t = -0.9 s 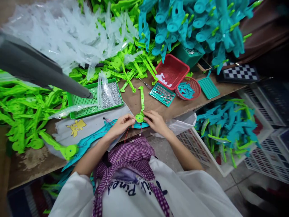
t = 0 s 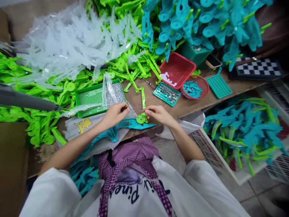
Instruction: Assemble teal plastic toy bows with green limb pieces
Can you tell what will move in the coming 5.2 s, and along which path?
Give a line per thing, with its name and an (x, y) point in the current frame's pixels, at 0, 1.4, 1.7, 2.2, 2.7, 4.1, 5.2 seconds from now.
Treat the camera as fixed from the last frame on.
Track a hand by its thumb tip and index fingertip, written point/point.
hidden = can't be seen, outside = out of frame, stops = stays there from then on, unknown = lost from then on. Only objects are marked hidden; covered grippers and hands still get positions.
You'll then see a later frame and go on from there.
green bow limb with round hub: (144, 106) (144, 104) (143, 99) (143, 103) (143, 103) (144, 106) (144, 106)
left hand: (129, 111)/(129, 113) (142, 106)/(143, 106) (148, 113)/(148, 110) (147, 115)/(147, 109) (147, 115)/(146, 110) (143, 108)/(144, 104) (144, 109)/(141, 111)
right hand: (143, 114)/(141, 116) (143, 104)/(146, 107) (146, 96)/(147, 98) (144, 97)/(145, 99) (143, 98)/(145, 95) (142, 99)/(143, 94) (143, 98)/(143, 94)

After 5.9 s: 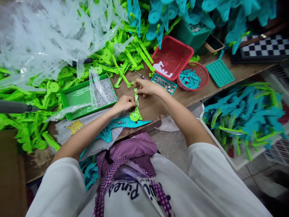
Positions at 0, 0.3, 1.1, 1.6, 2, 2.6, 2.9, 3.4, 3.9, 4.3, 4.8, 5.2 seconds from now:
left hand: (137, 104)/(134, 107) (137, 105)/(134, 107) (137, 105)/(134, 106) (137, 105)/(134, 107) (136, 105)/(135, 108) (136, 106)/(135, 107) (135, 107)/(136, 107) (132, 111)/(138, 107) (133, 112)/(137, 109) (133, 111)/(137, 108) (134, 112)/(135, 113) (131, 116)/(137, 114)
right hand: (135, 94)/(135, 88) (134, 94)/(135, 88) (135, 93)/(134, 88) (136, 92)/(134, 88) (140, 103)/(135, 101) (139, 105)/(135, 101) (139, 104)/(135, 102) (139, 104)/(136, 104) (136, 103)/(136, 104) stops

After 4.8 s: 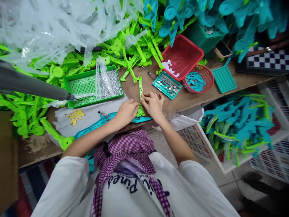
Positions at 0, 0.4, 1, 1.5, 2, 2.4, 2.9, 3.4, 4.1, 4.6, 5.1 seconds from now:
teal bow body: (105, 121) (105, 121) (105, 121) (105, 121) (105, 121) (108, 125) stops
left hand: (138, 107)/(139, 108) (135, 111)/(141, 109) (130, 114)/(136, 112) (130, 113)/(135, 112) (129, 114)/(136, 112) (123, 118)/(128, 118) (121, 114)/(126, 117) (123, 115)/(128, 118) (122, 115)/(125, 117) (133, 113)/(136, 111) (134, 114)/(137, 113)
right hand: (142, 98)/(139, 98) (143, 98)/(139, 98) (142, 97)/(139, 98) (143, 98)/(139, 97) (138, 114)/(133, 109) (140, 117)/(131, 112) (141, 118)/(130, 114) (142, 118)/(131, 116) (141, 118)/(131, 116) (143, 115)/(134, 112) (143, 113)/(135, 111)

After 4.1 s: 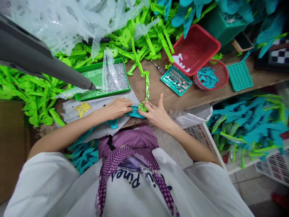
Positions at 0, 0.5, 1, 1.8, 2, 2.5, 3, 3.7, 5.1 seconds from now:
clear plastic limb cover: (112, 69) (112, 69) (112, 69) (112, 69) (112, 69) (112, 69) (112, 69) (112, 69) (157, 97)
left hand: (128, 110)/(130, 112) (139, 108)/(142, 107) (140, 110)/(143, 109) (140, 110)/(143, 109) stops
right hand: (147, 114)/(137, 111) (149, 111)/(140, 107) (150, 108)/(141, 106) (150, 106)/(143, 104) (150, 105)/(143, 104) (152, 98)/(147, 98) (152, 91)/(148, 90) (154, 98)/(150, 97) (160, 107)/(162, 101)

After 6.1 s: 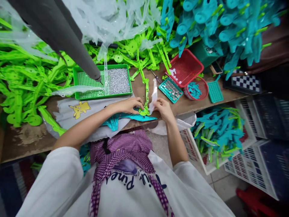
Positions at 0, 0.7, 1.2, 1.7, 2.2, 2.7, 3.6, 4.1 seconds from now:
clear plastic limb cover: (154, 98) (150, 100) (150, 102) (150, 101) stops
right hand: (153, 103)/(154, 103) (150, 89)/(147, 83) (149, 89)/(146, 83) (150, 86)/(147, 81) (140, 70)/(143, 71) (137, 75)/(138, 77) (172, 78)/(170, 82) (169, 73)/(164, 77)

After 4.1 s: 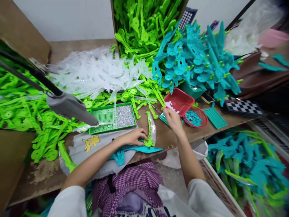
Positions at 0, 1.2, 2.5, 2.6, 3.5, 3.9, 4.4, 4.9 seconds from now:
bunch of green limb pieces: hidden (126, 41) (136, 70) (136, 70) (132, 67) (134, 76) (139, 73) (139, 73)
right hand: (166, 109)/(162, 111) (130, 50)/(127, 47) (151, 90)/(148, 88) (152, 92)/(150, 91) (126, 70)/(123, 68) (136, 85)/(129, 82) (140, 98)/(131, 95) (144, 73)/(143, 74)

